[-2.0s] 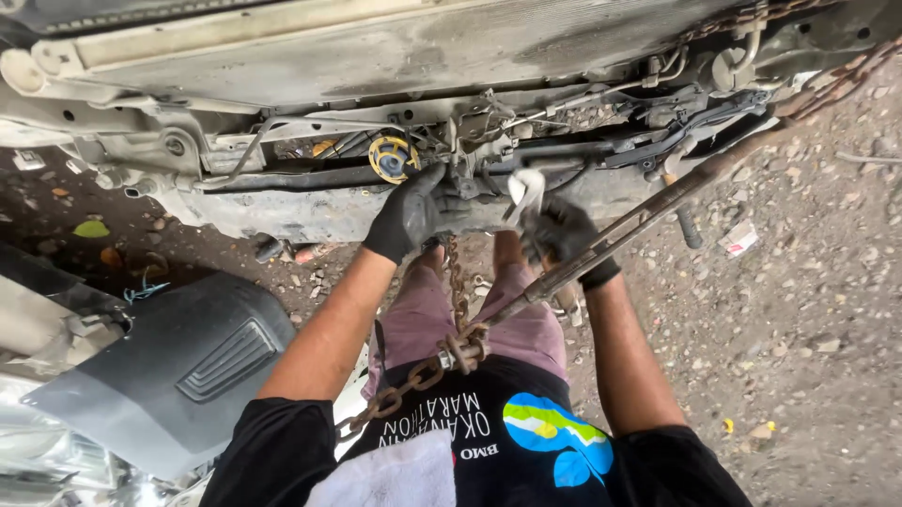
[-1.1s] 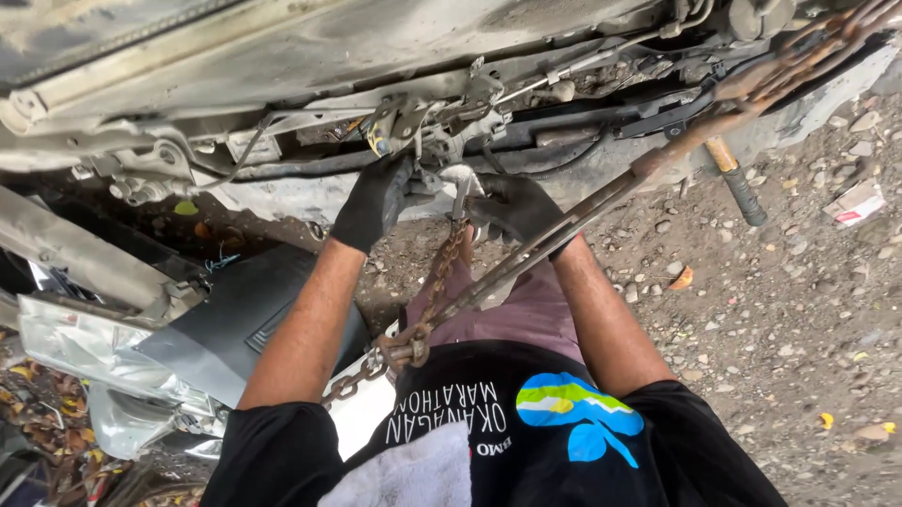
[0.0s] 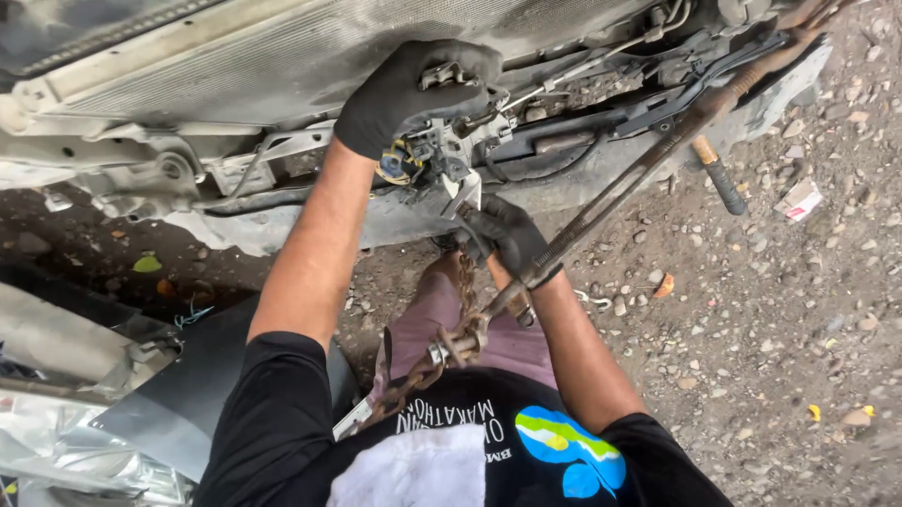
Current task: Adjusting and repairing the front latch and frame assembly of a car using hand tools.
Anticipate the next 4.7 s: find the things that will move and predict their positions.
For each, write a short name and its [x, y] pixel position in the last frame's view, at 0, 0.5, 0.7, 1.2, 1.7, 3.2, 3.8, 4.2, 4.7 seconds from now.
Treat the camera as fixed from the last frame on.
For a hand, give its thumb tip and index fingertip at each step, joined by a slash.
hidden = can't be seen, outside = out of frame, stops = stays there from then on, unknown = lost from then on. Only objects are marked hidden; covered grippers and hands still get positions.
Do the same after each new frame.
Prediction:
adjustable wrench with orange handle: [481, 237] [458, 240] [441, 240] [434, 216] [517, 219] [459, 154] [456, 149] [461, 146] [466, 151]
metal hood latch assembly: [454, 138] [448, 132] [447, 134] [454, 143] [430, 141] [445, 125] [443, 125] [447, 121] [454, 119]
left hand: [479, 98]/[481, 73] [480, 64]/[468, 72] [493, 60]/[476, 67] [507, 56]/[478, 73] [422, 117]/[398, 63] [470, 166]/[465, 151] [467, 159]/[472, 153] stops
right hand: [473, 214]/[462, 210] [462, 213]/[444, 220] [456, 213]/[432, 217] [430, 214]/[415, 212] [504, 216]/[495, 207] [471, 170]/[466, 139] [456, 172]/[455, 150] [463, 174]/[458, 158] [463, 179]/[470, 155]

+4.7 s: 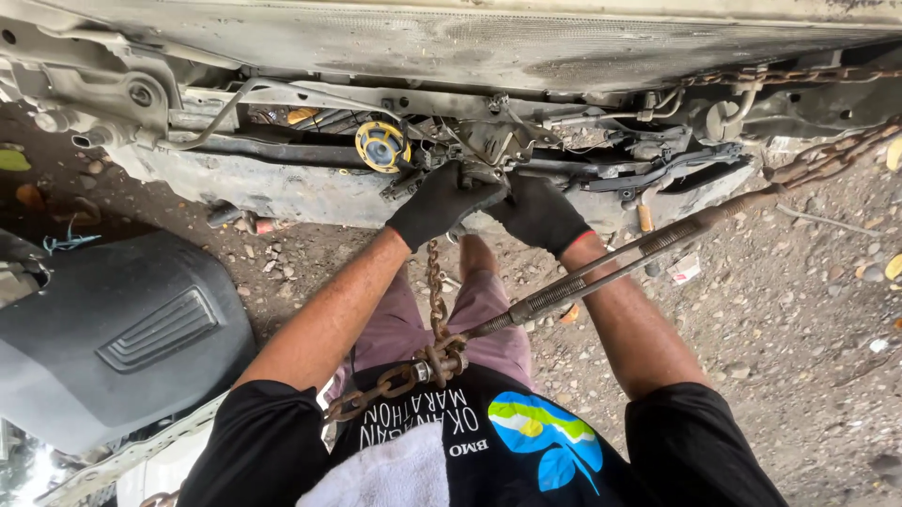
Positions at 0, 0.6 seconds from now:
adjustable wrench with orange handle: [490, 180] [528, 197]
right hand: [482, 207]/[491, 185] [514, 210]/[523, 196]

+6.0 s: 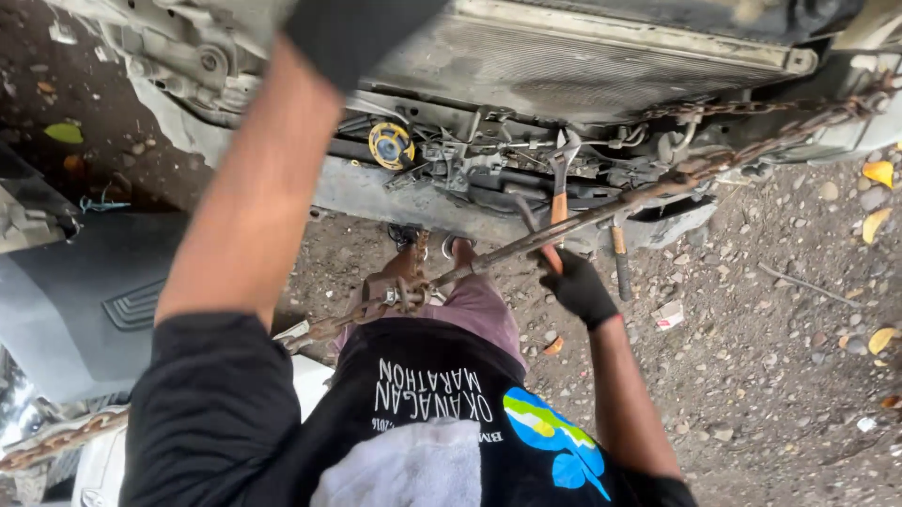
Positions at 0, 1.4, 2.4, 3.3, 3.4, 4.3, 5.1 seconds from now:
pliers with red-orange grips: [541, 239] [488, 189] [498, 190] [499, 196] [497, 199] [503, 185] [504, 183]
metal hood latch assembly: [472, 155] [454, 152] [460, 142] stops
left hand: [485, 36]/[441, 43] [455, 202]/[453, 185] [474, 190]/[472, 182] [468, 182]/[466, 179] [463, 185]/[471, 186] [468, 176]/[471, 177] [476, 177]/[464, 191]
right hand: [542, 279]/[537, 254] [501, 203]/[498, 191] [505, 207]/[515, 198] [516, 225]/[490, 183] [517, 227]/[491, 190] [509, 205]/[504, 195] [505, 202]/[507, 187]

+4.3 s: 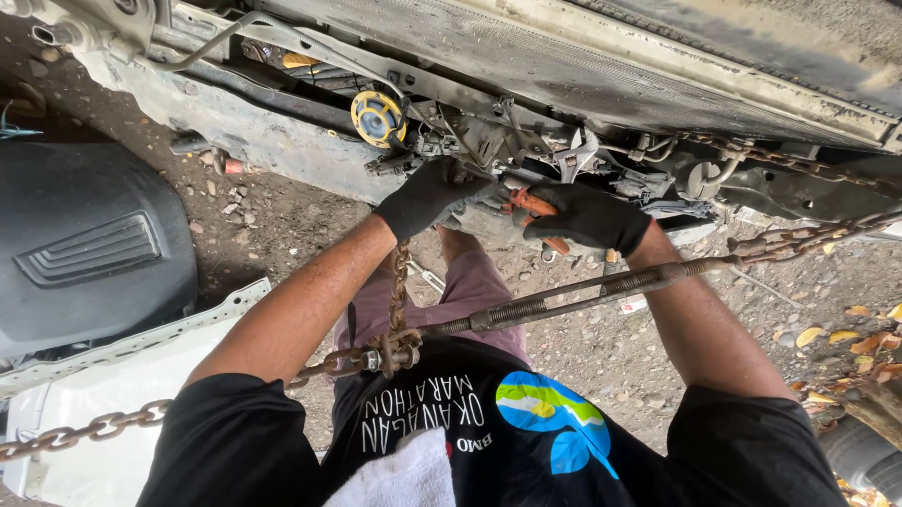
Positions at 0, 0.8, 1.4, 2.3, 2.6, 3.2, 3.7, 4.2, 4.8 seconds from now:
pliers with red-orange grips: [524, 203] [525, 199] [527, 195] [461, 220] [444, 209] [443, 214] [443, 217] [433, 228] [438, 231]
metal hood latch assembly: [482, 145] [489, 146] [491, 143] [512, 159] [530, 158] [517, 137] [508, 171] [498, 170] [500, 167]
left hand: [486, 188]/[486, 183] [494, 189]/[476, 197] [501, 199]/[481, 194] [504, 209]/[480, 199] [522, 208]/[488, 226] [515, 193]/[483, 211] [497, 221]/[483, 229] [492, 225]/[467, 238] [504, 217]/[475, 229]
right hand: [529, 231]/[523, 212] [524, 224]/[526, 200] [537, 215]/[544, 193] [449, 246]/[435, 215] [434, 234]/[427, 209] [413, 217]/[410, 195] [432, 226]/[428, 222] [423, 244]/[425, 236] [427, 233]/[415, 220]

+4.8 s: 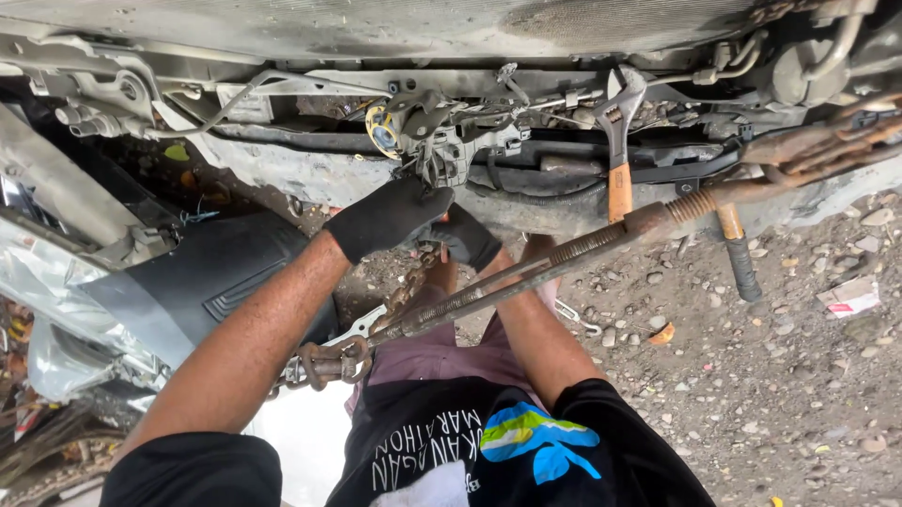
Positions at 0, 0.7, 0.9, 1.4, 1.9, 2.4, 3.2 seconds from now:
pliers with red-orange grips: [440, 230] [462, 201] [491, 190] [459, 179] [447, 194] [449, 200] [433, 214]
metal hood latch assembly: [440, 144] [434, 130] [416, 134] [386, 137] [393, 129] [404, 122] [409, 126]
left hand: [449, 198]/[439, 218] [451, 189]/[447, 208] [412, 200]/[418, 161] [406, 189]/[413, 172] [400, 149]/[424, 152] [417, 142]/[432, 150] [412, 150]/[429, 168]
right hand: [424, 233]/[415, 222] [462, 213]/[460, 193] [489, 230]/[488, 204] [483, 207]/[479, 158] [476, 216]/[481, 165] [471, 254]/[466, 222] [445, 246]/[460, 216]

